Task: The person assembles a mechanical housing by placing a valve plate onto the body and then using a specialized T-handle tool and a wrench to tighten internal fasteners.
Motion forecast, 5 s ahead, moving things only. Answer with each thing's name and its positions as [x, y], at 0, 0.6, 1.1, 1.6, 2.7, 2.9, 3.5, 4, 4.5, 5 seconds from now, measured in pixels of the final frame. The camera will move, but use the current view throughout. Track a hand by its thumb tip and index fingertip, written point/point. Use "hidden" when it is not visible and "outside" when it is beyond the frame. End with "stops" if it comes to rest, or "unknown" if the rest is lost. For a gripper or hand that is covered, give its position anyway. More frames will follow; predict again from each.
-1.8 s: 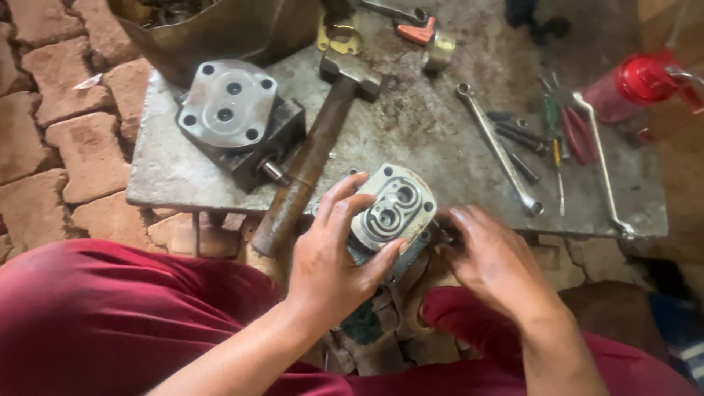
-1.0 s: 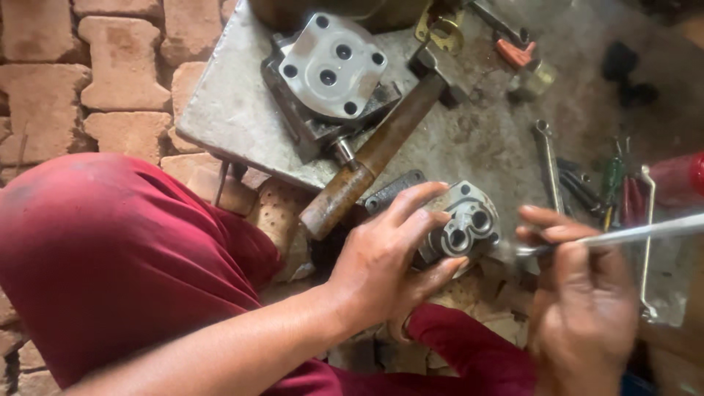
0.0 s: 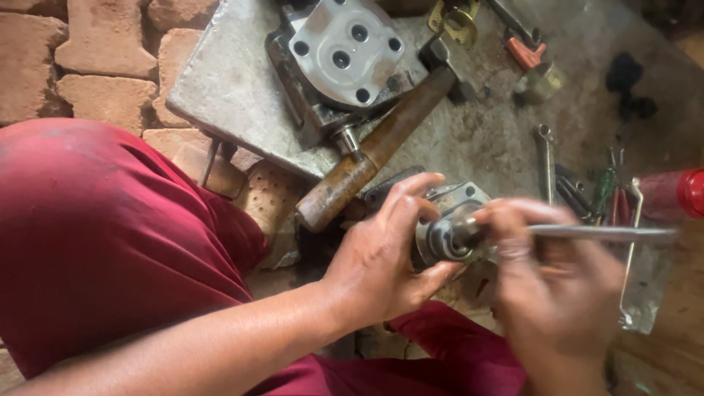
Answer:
steel valve-shaped rod tool: [561, 231] [535, 153] [616, 214] [570, 261] [634, 240] [570, 238] [556, 267] [570, 260] [541, 270] [589, 284]
left hand: [457, 267]/[432, 207] [448, 274]/[435, 186] [461, 281]/[440, 191] [471, 271]/[438, 188] [469, 271]/[439, 190] [466, 269]/[438, 190] [472, 266]/[444, 178] [472, 268]/[445, 183] [459, 269]/[442, 183] [465, 267]/[438, 186]
right hand: [498, 219]/[498, 206] [472, 177]/[466, 170] [579, 203]/[563, 197] [492, 233]/[485, 222] [601, 224]/[577, 223] [545, 229]/[530, 228] [504, 234]/[494, 228] [545, 218]/[515, 206] [491, 257]/[486, 252] [511, 235]/[501, 234]

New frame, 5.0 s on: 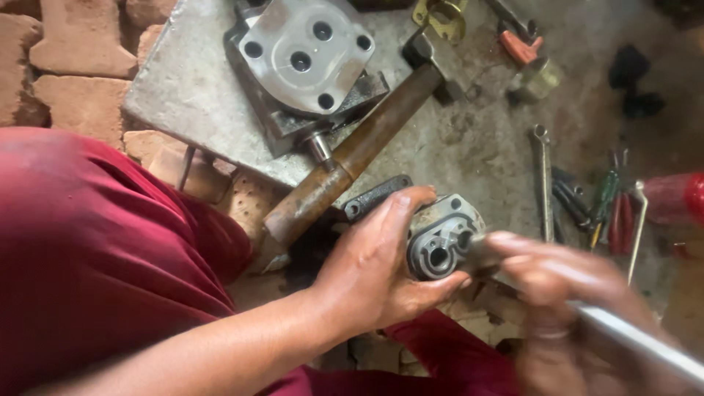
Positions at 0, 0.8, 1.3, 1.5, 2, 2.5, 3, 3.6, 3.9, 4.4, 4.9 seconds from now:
steel valve-shaped rod tool: [588, 314] [523, 276] [506, 274] [519, 275] [638, 325] [547, 234] [610, 312] [603, 243] [513, 269] [543, 275] [660, 289]
left hand: [458, 282]/[428, 195] [458, 283]/[440, 190] [459, 276]/[437, 189] [464, 286]/[441, 183] [450, 299]/[434, 187] [448, 298]/[432, 187] [437, 291]/[429, 187] [437, 286]/[431, 181] [439, 293]/[426, 185] [435, 295]/[430, 188] [430, 291]/[425, 188]
right hand: [502, 256]/[493, 252] [474, 260]/[478, 248] [481, 267]/[484, 249] [490, 271]/[488, 256] [544, 259]/[528, 245] [498, 222]/[485, 214] [496, 238]/[485, 231] [518, 218]/[495, 210] [471, 251]/[459, 244] [490, 233]/[476, 234] [573, 209]/[527, 217]

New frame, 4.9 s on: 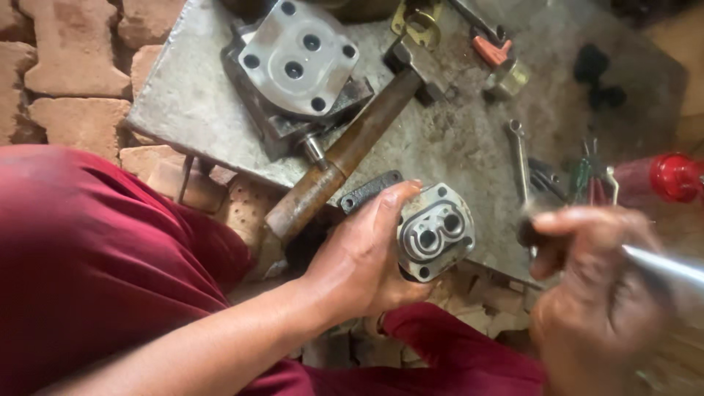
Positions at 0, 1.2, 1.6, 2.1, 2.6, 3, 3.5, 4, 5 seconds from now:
metal gear pump housing: [425, 229] [401, 249] [393, 267] [390, 267] [391, 264] [393, 256] [394, 259] stops
steel valve-shaped rod tool: [627, 253] [487, 251] [584, 298] [581, 337] [580, 372] outside outside [542, 356] [571, 348]
left hand: [427, 283]/[416, 185] [401, 254]/[383, 222] [383, 283]/[372, 238] [379, 284]/[365, 239] [382, 289]/[358, 237] [359, 267]/[346, 230] [384, 275]/[356, 230] [388, 274]/[351, 223] [383, 274]/[350, 234]
right hand: [547, 190]/[508, 201] [463, 208]/[454, 194] [533, 252]/[511, 234] [461, 262]/[448, 262] [554, 362]/[521, 342] [486, 306]/[473, 308] [582, 358]/[555, 336] [469, 280]/[463, 272] [520, 308]/[501, 297]

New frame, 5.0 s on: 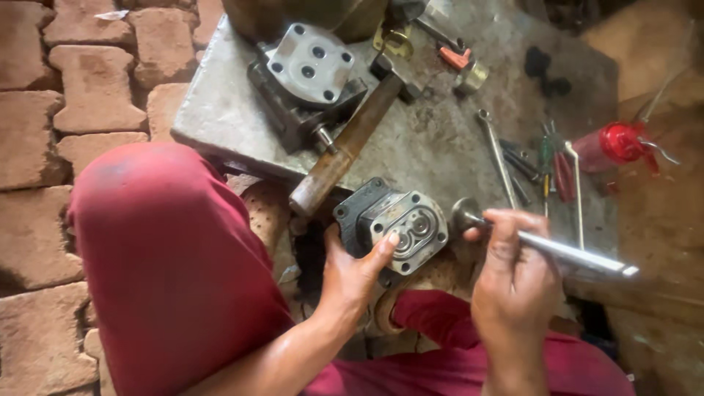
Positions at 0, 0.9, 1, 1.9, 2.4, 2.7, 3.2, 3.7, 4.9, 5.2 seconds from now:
metal gear pump housing: [396, 230] [398, 228] [400, 230] [402, 229] [395, 240] [396, 235] [393, 233] [389, 228] [381, 219] [383, 216]
steel valve-shaped rod tool: [539, 242] [496, 176] [488, 177] [485, 171] [472, 109] [471, 106] [470, 101] stops
four-hole metal cover plate: [311, 64] [311, 64] [311, 64] [311, 64] [311, 64] [311, 64] [300, 68] [450, 167] [415, 235] [415, 235]
left hand: [393, 238]/[360, 216] [393, 233]/[368, 216] [396, 234]/[371, 212] [377, 222]/[360, 213] [370, 232]/[358, 217] [371, 231]/[361, 218] [368, 231]/[358, 219] [373, 221]/[364, 211] [363, 222]/[361, 215] [365, 220]/[365, 214]
right hand: [499, 224]/[486, 225] [490, 169]/[488, 179] [481, 169]/[481, 176] [472, 177]/[482, 170] [463, 107]/[478, 103] [430, 74]/[454, 39] [299, 117]/[280, 34] [398, 199]/[467, 100] [371, 259]/[449, 216] [374, 255]/[451, 214]

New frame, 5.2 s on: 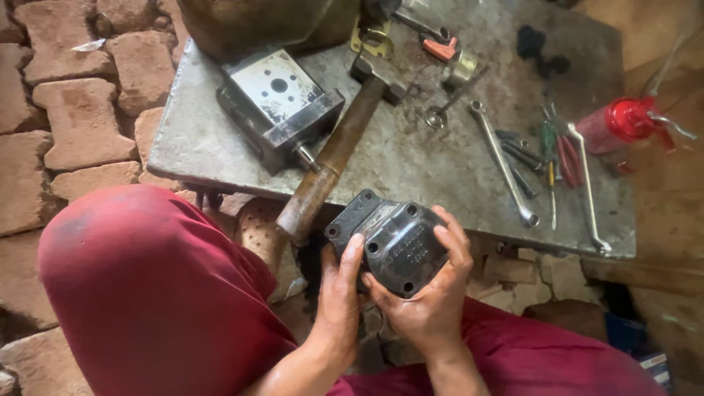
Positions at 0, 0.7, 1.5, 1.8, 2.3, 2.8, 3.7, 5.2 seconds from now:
metal gear pump housing: [372, 233] [376, 229] [379, 238] [380, 232] [379, 231] [381, 242] [407, 246] [381, 237]
four-hole metal cover plate: [407, 251] [410, 249] [404, 247] [406, 243] [403, 240] [391, 233] [409, 202] [399, 226]
long dark bolt: [523, 181] [523, 181] [523, 181] [523, 181] [500, 228] [471, 232] [434, 189] [432, 224]
left hand: [353, 239]/[357, 228] [381, 249]/[363, 222] [372, 244]/[361, 217] [371, 240]/[358, 217] [371, 237]/[352, 217] [364, 230]/[372, 222] [388, 219]/[390, 213] [375, 231]/[361, 214]
right hand: [366, 275]/[440, 229] [368, 269]/[446, 229] [534, 189]/[541, 175] [522, 188]/[535, 180] [529, 245]/[529, 221] [506, 249]/[508, 212] [452, 214]/[447, 193] [433, 237]/[435, 216]

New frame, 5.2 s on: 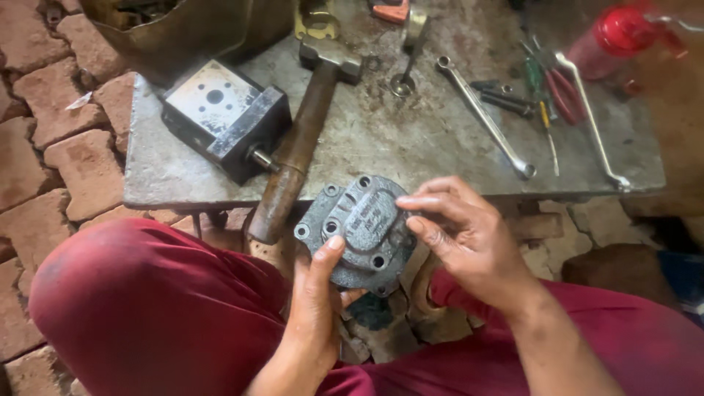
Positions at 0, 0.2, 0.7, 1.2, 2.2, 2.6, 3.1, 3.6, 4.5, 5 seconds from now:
long dark bolt: [507, 103] [507, 103] [507, 103] [507, 103] [507, 103] [507, 103] [507, 103] [507, 103] [509, 112] [420, 185]
right hand: [400, 228]/[397, 206] [397, 227]/[410, 203] [403, 228]/[405, 209] [396, 230]/[415, 205] [401, 233]/[414, 216] [394, 233]/[419, 217] [402, 239]/[403, 210] [401, 230]/[417, 216] [519, 126]/[536, 117] [445, 188]/[448, 134]

